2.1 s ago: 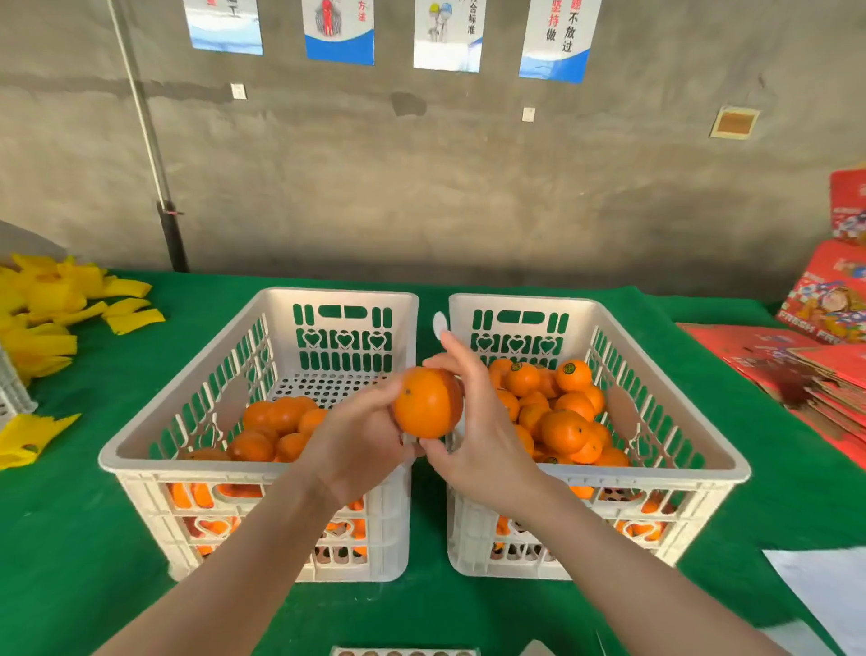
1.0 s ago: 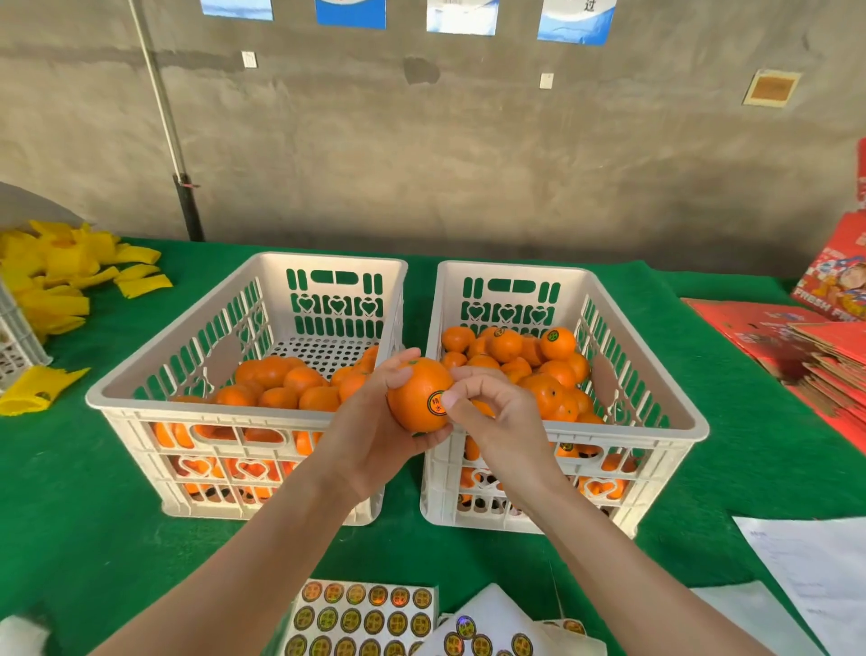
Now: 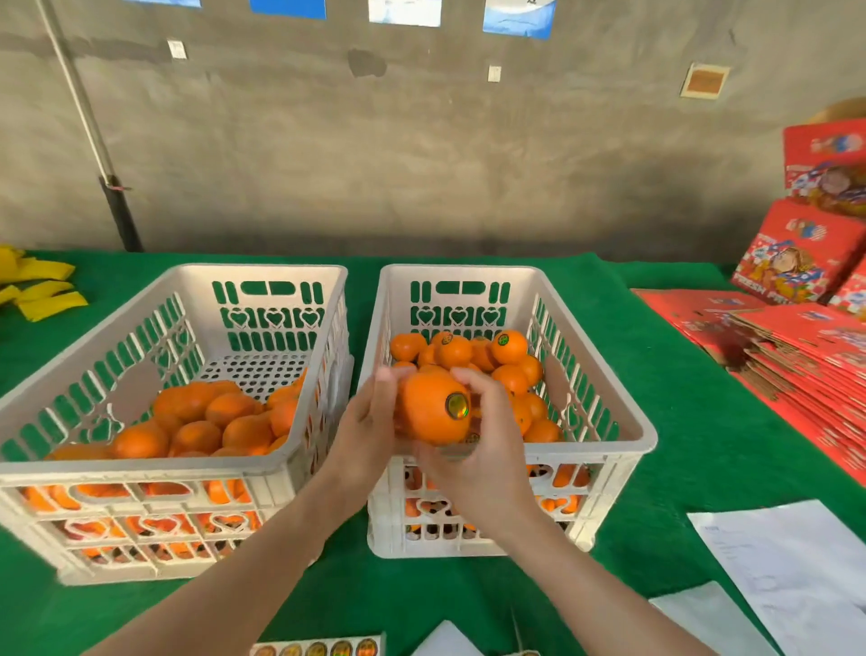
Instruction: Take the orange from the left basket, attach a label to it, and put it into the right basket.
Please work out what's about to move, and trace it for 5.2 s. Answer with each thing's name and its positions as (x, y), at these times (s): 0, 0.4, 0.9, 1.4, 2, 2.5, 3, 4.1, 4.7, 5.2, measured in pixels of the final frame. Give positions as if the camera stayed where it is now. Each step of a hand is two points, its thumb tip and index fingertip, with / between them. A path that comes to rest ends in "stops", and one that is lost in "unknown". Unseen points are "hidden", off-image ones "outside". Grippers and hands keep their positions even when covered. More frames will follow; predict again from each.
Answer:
orange: (436, 406) (543, 401) (545, 425) stops
orange: hidden hidden hidden hidden hidden hidden hidden (147, 399) (253, 385) (362, 431)
sheet of holographic stickers: (448, 641) (448, 641) (448, 641) outside outside outside outside stops
oval holographic sticker: (459, 406) (516, 402) (560, 400) (560, 400) (560, 400) (560, 400) (560, 400) hidden hidden hidden
oval holographic sticker: hidden hidden hidden hidden (455, 630) (460, 630) (385, 458) (231, 322) (319, 304) (392, 339)
left hand: (394, 364)/(430, 374) (432, 402)/(430, 393) (425, 395)/(423, 403) (403, 489)/(409, 465) (436, 626)/(452, 601) (445, 644)/(461, 612) (369, 535)/(380, 528) (164, 425)/(171, 381) (275, 395)/(267, 346) (369, 389)/(408, 403)
right hand: (406, 443)/(447, 372) (536, 401)/(529, 384) (462, 428)/(464, 447) outside/(413, 654) (454, 603)/(446, 597) (461, 620)/(461, 626) (387, 483)/(373, 461) (234, 397)/(218, 321) (247, 422)/(311, 308) (371, 449)/(378, 350)

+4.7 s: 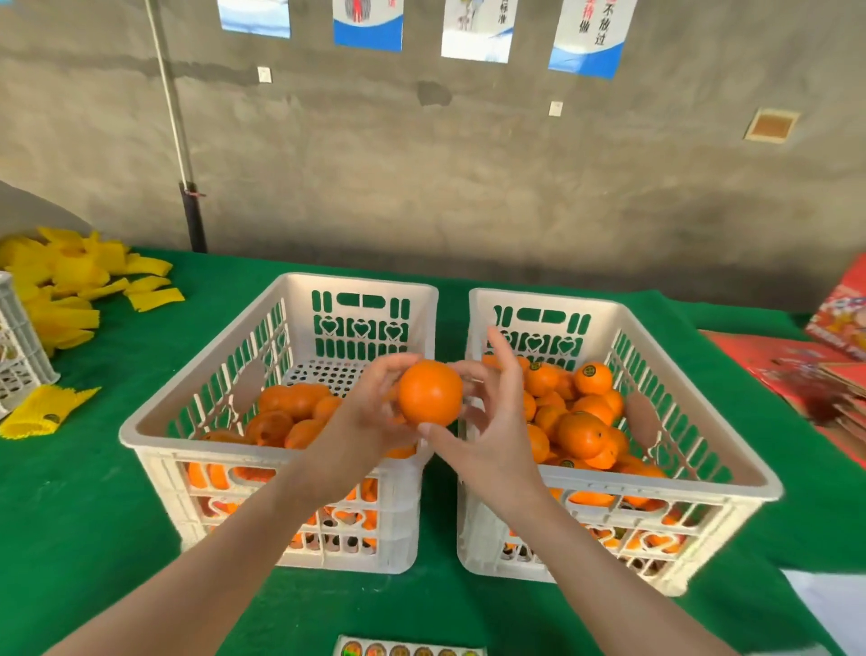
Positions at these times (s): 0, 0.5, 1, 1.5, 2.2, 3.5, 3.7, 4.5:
orange: (430, 394) (510, 440) (502, 434) (506, 441) (518, 465) (639, 440) stops
oval holographic sticker: (491, 326) (573, 365) (586, 404) (552, 457) (554, 472) hidden hidden hidden
oval holographic sticker: hidden hidden hidden hidden hidden outside outside (573, 651)
left hand: (439, 404)/(428, 359) (534, 409)/(548, 424) (515, 396)/(533, 419) (512, 401)/(527, 414) (511, 419)/(541, 434) (570, 431)/(552, 435) (568, 501)/(565, 476) (555, 648)/(568, 644)
right hand: (416, 426)/(484, 329) (531, 464)/(579, 375) (575, 429)/(588, 404) (550, 447)/(553, 460) (516, 510)/(551, 430) outside/(544, 647) outside (576, 646)/(575, 638)

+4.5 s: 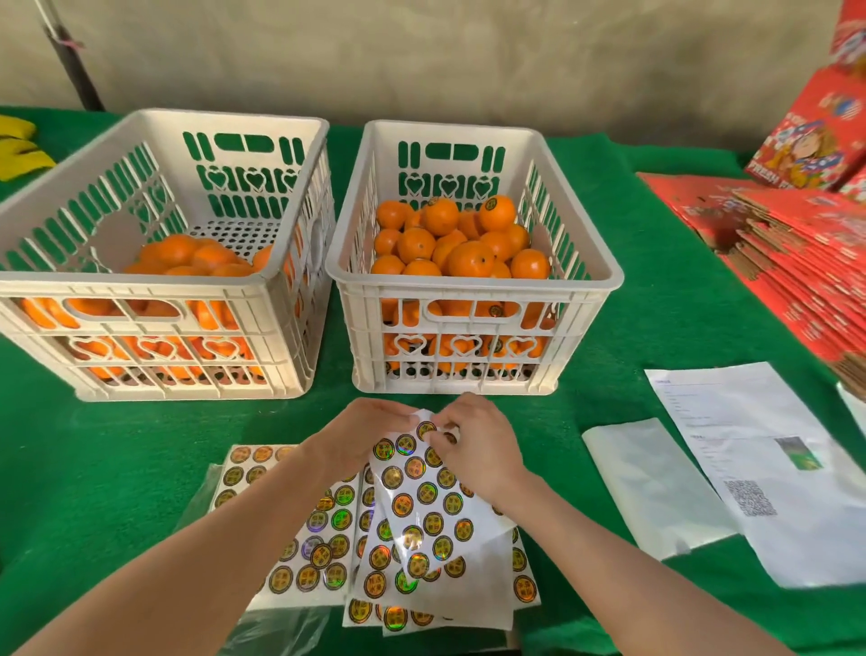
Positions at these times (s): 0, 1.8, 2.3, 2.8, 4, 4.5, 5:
orange: hidden hidden (140, 218) (174, 189) (359, 235) (383, 275) (478, 193)
sheet of holographic stickers: (440, 498) hidden hidden hidden (448, 452) stops
oval holographic sticker: (428, 431) hidden (195, 200) (216, 182) (377, 232) (399, 279) (490, 182)
right hand: (428, 427)/(432, 423) (212, 241)/(184, 185) (203, 218)/(194, 197) (223, 176)/(205, 181) (377, 222)/(392, 231) (365, 292)/(396, 217) (472, 209)/(488, 170)

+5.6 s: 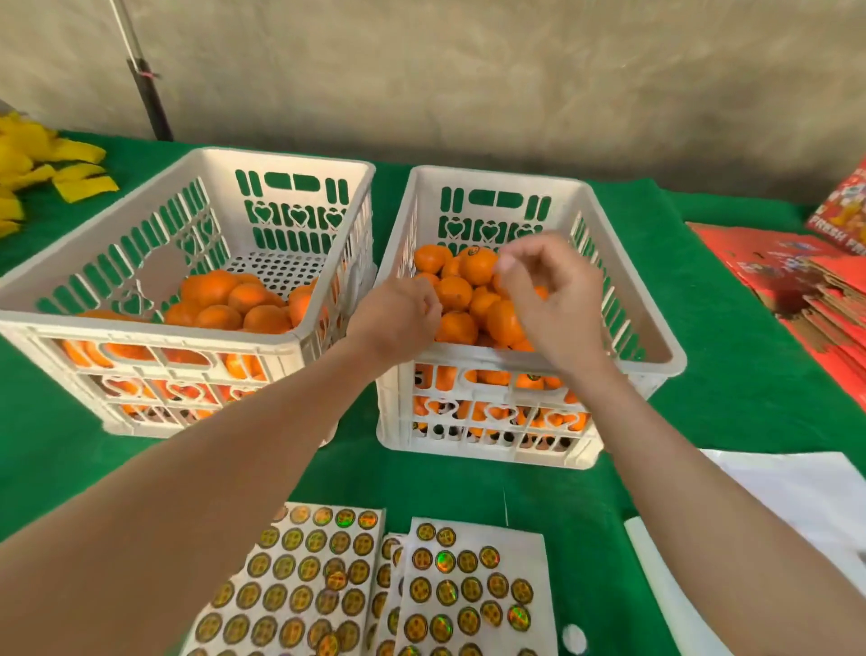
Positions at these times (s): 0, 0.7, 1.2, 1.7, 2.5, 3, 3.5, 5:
orange: hidden hidden hidden hidden hidden hidden (287, 259) (438, 384)
sheet of holographic stickers: (476, 595) (479, 626) (485, 608) (469, 617) (464, 553) stops
oval holographic sticker: (445, 537) (446, 553) (453, 541) (463, 530) (228, 211) (247, 211) (264, 204) (466, 384)
left hand: (434, 295)/(431, 306) (404, 489)/(405, 463) (443, 516)/(449, 514) (449, 508)/(455, 508) (123, 275)/(153, 254) unknown
right hand: (503, 255)/(496, 258) (463, 555)/(489, 561) (468, 526)/(464, 498) (473, 523)/(468, 528) (258, 252)/(253, 218) (292, 270)/(280, 222) (297, 246)/(299, 216) (392, 422)/(453, 327)

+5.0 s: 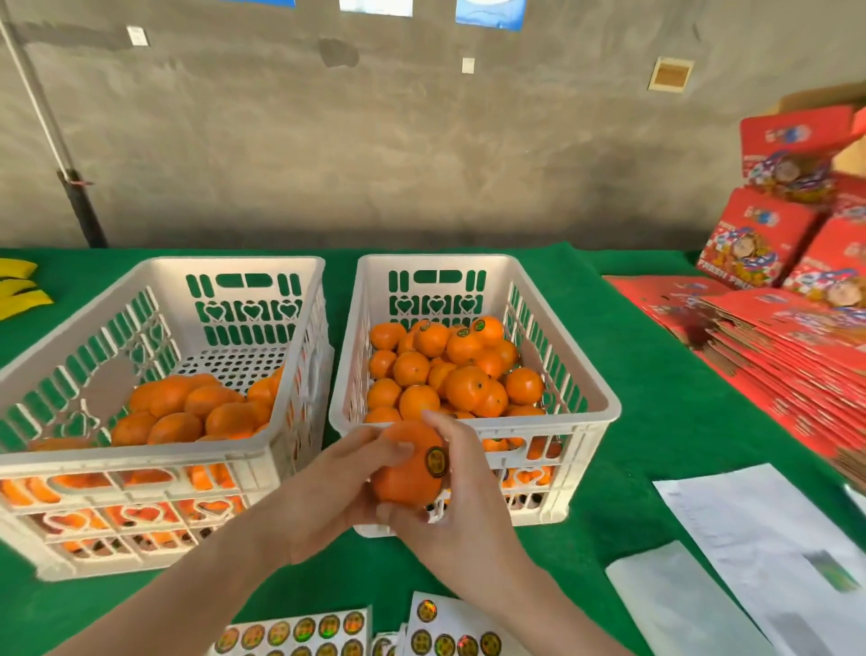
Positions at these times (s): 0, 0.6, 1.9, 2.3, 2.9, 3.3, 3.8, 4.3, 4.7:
orange: (410, 464) (497, 397) hidden hidden hidden hidden hidden hidden hidden
orange: hidden hidden hidden hidden hidden hidden (70, 430) (89, 400) (125, 363)
sheet of holographic stickers: (457, 629) (457, 629) outside outside (465, 633) stops
oval holographic sticker: (426, 611) (426, 611) (431, 609) (444, 610) (370, 491) (192, 290) (184, 324) (176, 306) (185, 273)
left hand: (422, 448)/(422, 441) (416, 377)/(408, 373) (420, 582)/(417, 589) (414, 593)/(430, 590) (366, 491)/(376, 503) (37, 367)/(51, 350) (85, 456)/(82, 461) (117, 394)/(122, 382) (128, 369)/(204, 343)
right hand: (372, 509)/(417, 410) (496, 417)/(501, 396) (446, 615)/(460, 597) (446, 589)/(431, 591) (378, 486)/(383, 487) (215, 341)/(205, 292) (204, 371)/(195, 325) (193, 367)/(187, 310) (154, 411)/(202, 285)

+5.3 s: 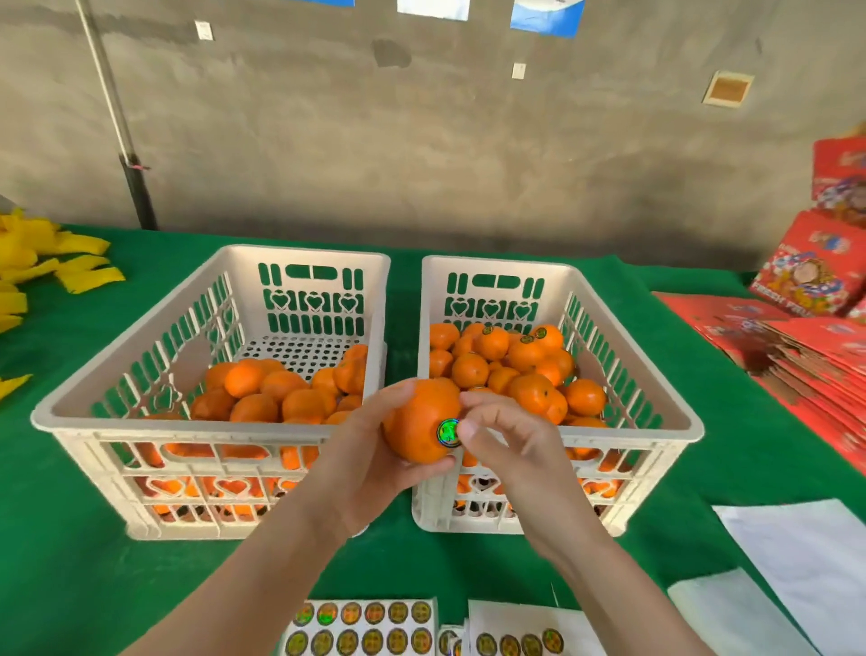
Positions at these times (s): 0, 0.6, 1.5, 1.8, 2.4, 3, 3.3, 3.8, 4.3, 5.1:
orange: (424, 421) (453, 430) (566, 376) (570, 412) stops
sheet of holographic stickers: (530, 632) (530, 632) (530, 632) (530, 632) outside outside outside outside outside hidden
oval holographic sticker: (449, 431) (471, 437) (575, 364) (573, 399) stops
oval holographic sticker: hidden hidden hidden (499, 637) (491, 654) (497, 622) (522, 589) (531, 591) (506, 520) (292, 299)
left hand: (422, 391)/(435, 383) (450, 400)/(461, 388) (484, 373)/(483, 360) (488, 375)/(483, 366) (500, 395)/(498, 385) (467, 527)/(461, 512) (500, 588)/(503, 584) (513, 584)/(521, 588) (481, 524)/(484, 514) (230, 349)/(232, 333)
right hand: (453, 428)/(450, 445) (465, 429)/(469, 434) (562, 403)/(567, 359) (576, 425)/(564, 374) (510, 620)/(558, 631) (515, 595)/(528, 592) (544, 579)/(553, 568) (528, 579)/(525, 584) (506, 508)/(503, 507) (307, 352)/(298, 299)

